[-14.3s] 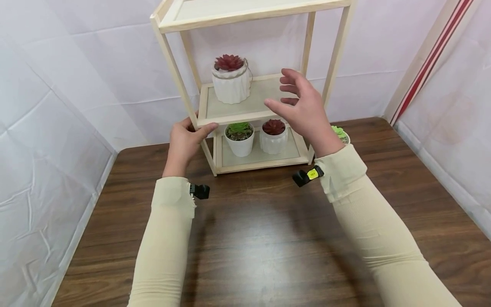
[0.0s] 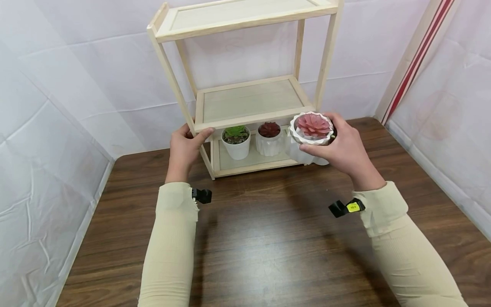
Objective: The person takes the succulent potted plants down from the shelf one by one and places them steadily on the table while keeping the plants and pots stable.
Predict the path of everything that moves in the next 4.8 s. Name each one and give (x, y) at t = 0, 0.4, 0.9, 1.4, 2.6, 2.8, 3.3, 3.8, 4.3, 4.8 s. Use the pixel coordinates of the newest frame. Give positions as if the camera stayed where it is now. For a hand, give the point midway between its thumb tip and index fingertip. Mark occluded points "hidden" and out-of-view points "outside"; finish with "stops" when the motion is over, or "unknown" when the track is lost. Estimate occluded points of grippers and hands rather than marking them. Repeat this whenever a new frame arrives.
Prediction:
red succulent in white ribbed pot with twine: (309, 137) (315, 141) (319, 144) (322, 148) (327, 155) (329, 157) (331, 162) (332, 167) (336, 169) (339, 171)
right hand: (309, 132) (315, 136) (320, 139) (322, 144) (329, 151) (330, 153) (332, 158) (333, 163) (336, 165) (341, 166)

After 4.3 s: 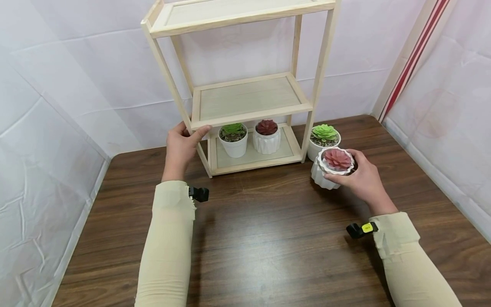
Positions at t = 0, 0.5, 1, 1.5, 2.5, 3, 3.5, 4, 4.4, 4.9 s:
right hand: (334, 163) (338, 164) (340, 164) (340, 165) (340, 165) (341, 163) (343, 159) (350, 155) (353, 149) (350, 138)

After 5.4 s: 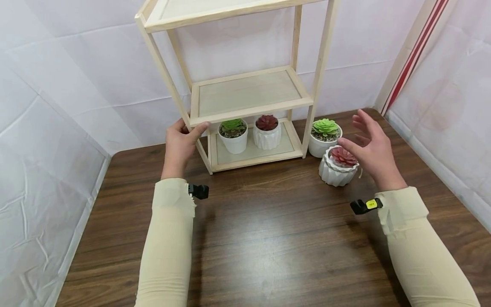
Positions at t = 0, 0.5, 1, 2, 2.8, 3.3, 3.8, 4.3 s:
right hand: (346, 126) (341, 119) (330, 112) (315, 102) (304, 100) stops

